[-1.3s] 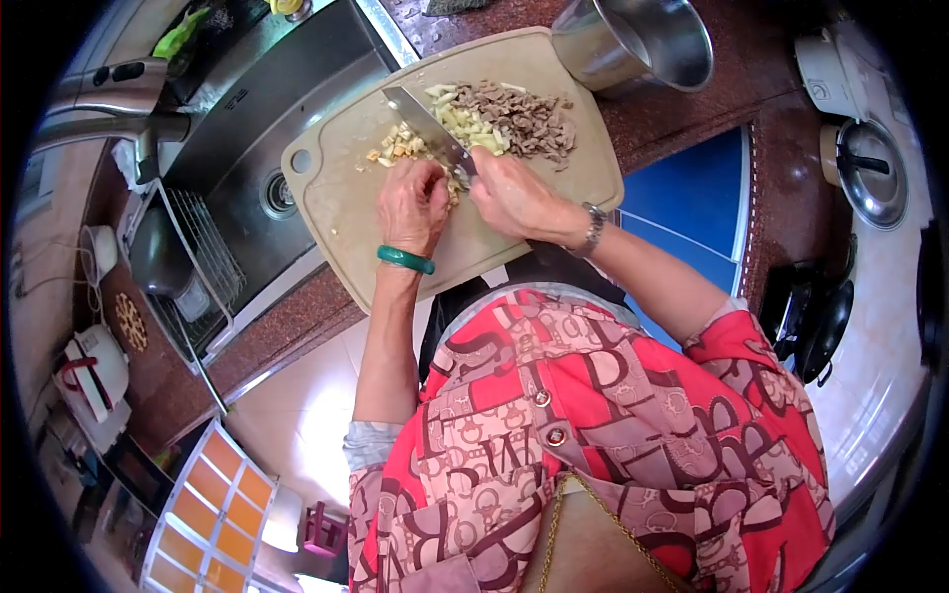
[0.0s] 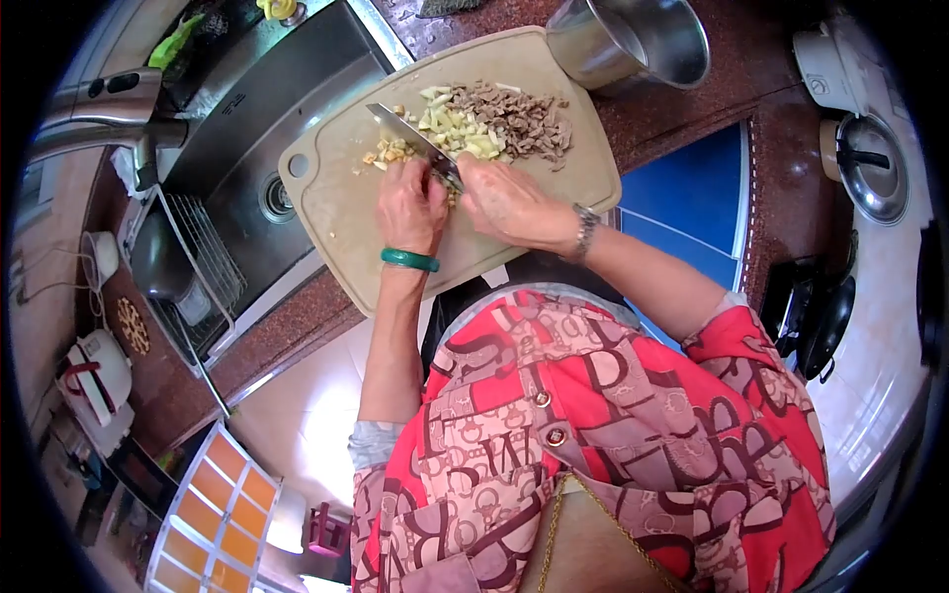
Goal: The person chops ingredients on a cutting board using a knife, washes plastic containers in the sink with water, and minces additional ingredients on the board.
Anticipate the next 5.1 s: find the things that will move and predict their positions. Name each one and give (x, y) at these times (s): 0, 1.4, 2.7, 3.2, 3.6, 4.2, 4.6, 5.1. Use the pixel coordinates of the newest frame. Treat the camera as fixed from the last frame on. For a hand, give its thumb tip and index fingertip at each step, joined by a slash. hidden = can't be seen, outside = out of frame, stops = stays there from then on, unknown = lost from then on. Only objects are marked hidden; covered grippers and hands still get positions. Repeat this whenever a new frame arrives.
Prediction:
kitchen knife with black handle: (424, 147) (435, 134) (441, 140) (426, 127) (436, 100) (456, 96) (428, 96) (418, 141)
chopped pale yellow ingredients: (415, 148) (439, 158) (419, 154) (414, 150) (426, 145) (434, 154) (445, 161) (459, 133)
left hand: (431, 179)/(425, 168) (432, 161)/(428, 153) (452, 193)/(451, 190) (456, 181)/(449, 181) (438, 187)/(438, 177) (398, 174)/(395, 164) (415, 134)/(419, 123) (418, 190)/(416, 178)
right hand: (471, 190)/(475, 178) (483, 182)/(489, 168) (482, 194)/(487, 179) (469, 173)/(474, 161) (473, 145)/(476, 134) (493, 149)/(496, 137) (471, 157)/(475, 151) (452, 198)/(456, 183)

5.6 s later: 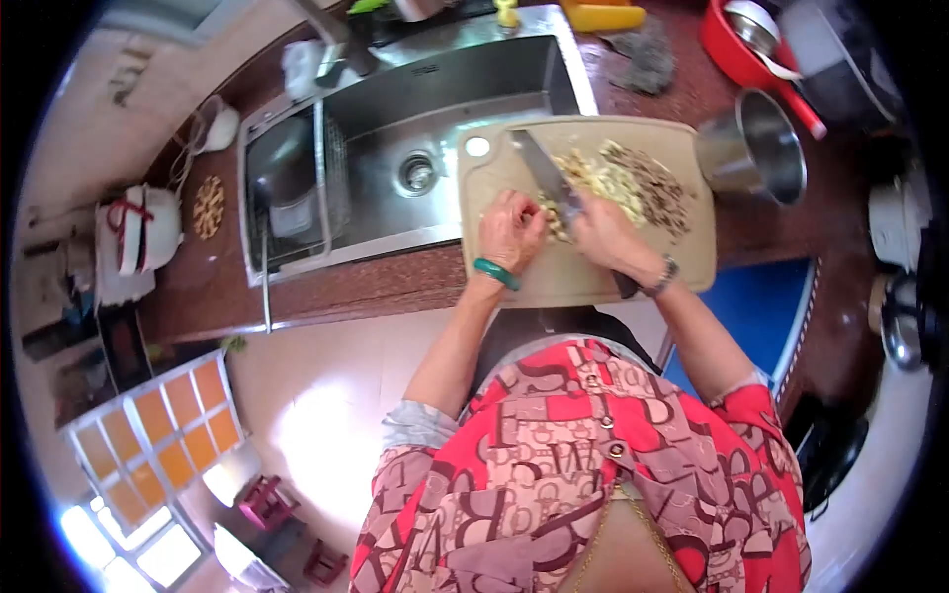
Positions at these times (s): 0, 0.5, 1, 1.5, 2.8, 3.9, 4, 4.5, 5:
kitchen knife with black handle: (555, 185) (616, 191) (633, 219) stops
dark rice cooker inner pot: (280, 168) (280, 168) (280, 168) (280, 168) (280, 168) (328, 143) (324, 144) (314, 147) (229, 190)
metal faucet lever: (329, 68) (329, 68) (392, 38) (379, 40) (361, 66) stops
left hand: (540, 215)/(536, 213) (555, 213)/(554, 201) (412, 38)/(390, 19) (398, 36)/(400, 45) (505, 103)/(489, 80) (284, 178)/(287, 185) (276, 178)/(280, 183) (267, 190)/(283, 177) (214, 231)/(217, 215)
right hand: (581, 218)/(581, 208) (654, 190)/(650, 188) (590, 116)/(588, 123) (516, 150)/(542, 156) (535, 91)/(539, 83) (304, 194)/(333, 162) (305, 196)/(331, 161) (313, 201)/(330, 159) (332, 212)/(334, 199)

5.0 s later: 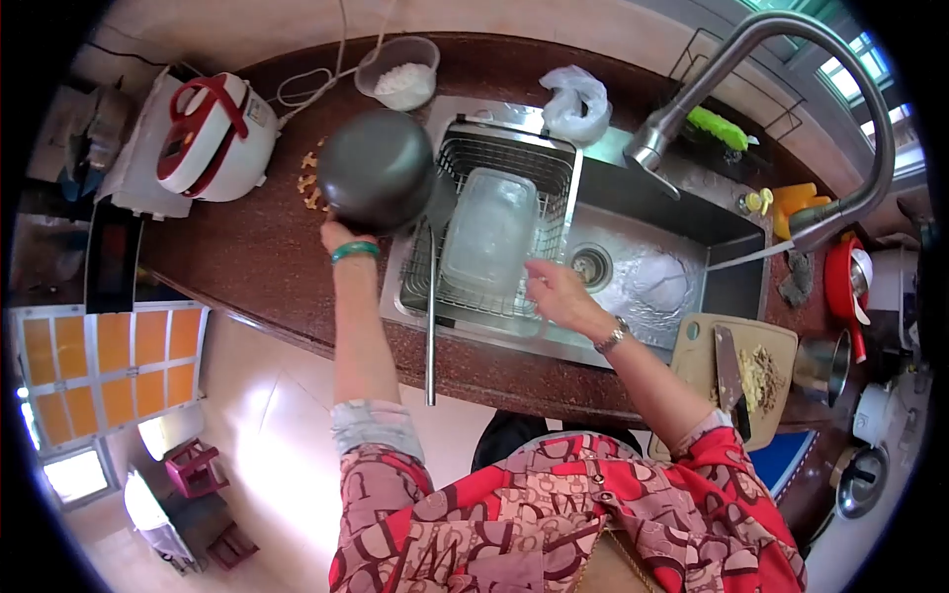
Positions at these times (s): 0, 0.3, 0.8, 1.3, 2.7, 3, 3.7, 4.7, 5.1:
kitchen knife with black handle: (730, 378) (730, 378) (730, 378) (730, 378) (730, 378) (730, 378) (730, 378) (708, 376) (718, 386)
dark rice cooker inner pot: (375, 169) (356, 175) (362, 185) stops
rectangular clear plastic container: (489, 233) (491, 233) (487, 226) (489, 211) (495, 202) (498, 203) (507, 223) (520, 235) (520, 235)
round clear plastic container: hidden hidden hidden hidden (509, 222) (517, 224) (667, 315) (800, 347) (808, 312)
left hand: (335, 207)/(343, 188) (322, 215)/(330, 197) (348, 242)/(338, 238) (479, 287)/(475, 207) (470, 268)/(483, 202) (471, 267)/(484, 201) (470, 286)/(500, 247) (732, 301)/(735, 303) (772, 264)/(763, 257)
right hand: (529, 283)/(524, 265) (506, 243)/(527, 244) (530, 223)/(522, 251) (528, 192)/(522, 226) (530, 234)/(516, 245) (516, 234)/(507, 243) (645, 358)/(641, 364) (742, 409)/(747, 402) (750, 421)/(760, 405)

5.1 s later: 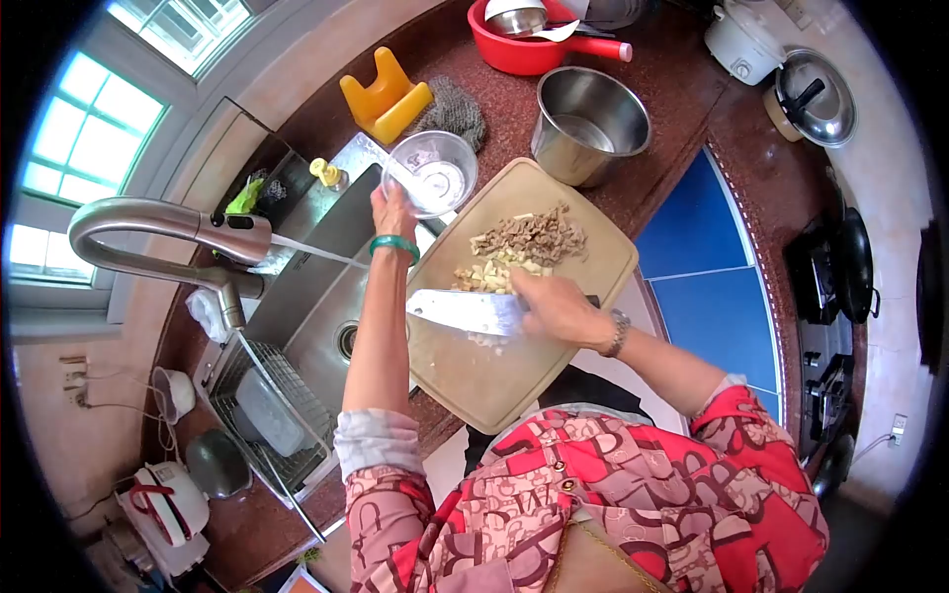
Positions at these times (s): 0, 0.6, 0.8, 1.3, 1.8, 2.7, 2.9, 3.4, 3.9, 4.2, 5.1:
kitchen knife with black handle: (486, 313) (549, 236) (547, 221) (545, 233) (549, 238) (502, 275) (501, 264) (418, 172) (411, 173) (447, 186) (482, 319)
round clear plastic container: (430, 173) (402, 204) stops
chopped pale yellow ingredients: (494, 276) (494, 276) (494, 276) (494, 276) (477, 314) hidden hidden (469, 305) stops
left hand: (391, 181)/(392, 179) (244, 335)/(259, 330) (244, 312)/(258, 317) (445, 364)/(392, 315) (489, 345)/(442, 289) (507, 288)/(501, 274) (503, 280)/(496, 266) (393, 167)/(388, 159) (380, 176)/(383, 175) (396, 207)/(395, 189) (426, 299)/(423, 300)
right hand: (531, 314)/(522, 289) (581, 273)/(575, 252) (579, 258)/(576, 246) (577, 259)/(572, 243) (580, 260)/(578, 243) (522, 316)/(525, 299) (524, 309)/(525, 292) (428, 205)/(430, 180) (434, 196)/(434, 180) (468, 213)/(467, 205) (517, 341)/(515, 330)

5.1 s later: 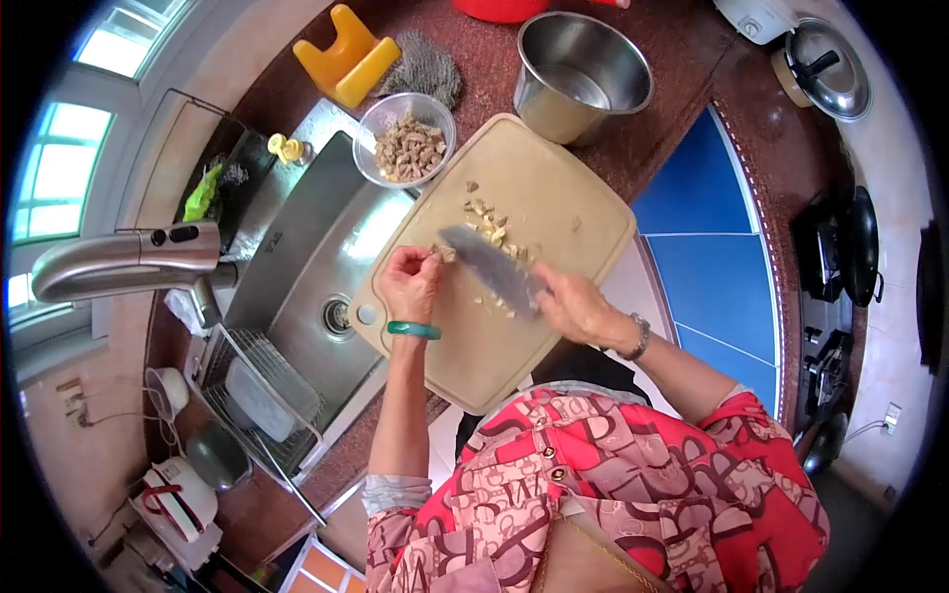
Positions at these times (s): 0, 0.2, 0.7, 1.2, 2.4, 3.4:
kitchen knife with black handle: (498, 273) (512, 235) (489, 263) (452, 251) (596, 217) (574, 243)
chopped pale yellow ingredients: (497, 245) (497, 245) (497, 245) (497, 245) (545, 265) (523, 270)
left hand: (434, 253)/(430, 254) (456, 266)/(452, 261) (456, 265)/(447, 255) (467, 279)/(468, 271) (509, 282)/(495, 253) (526, 295)/(474, 211)
right hand: (542, 298)/(539, 285) (552, 266)/(550, 247) (538, 288)/(532, 272) (495, 277)/(495, 262) (615, 240)/(620, 236) (604, 262)/(599, 260)

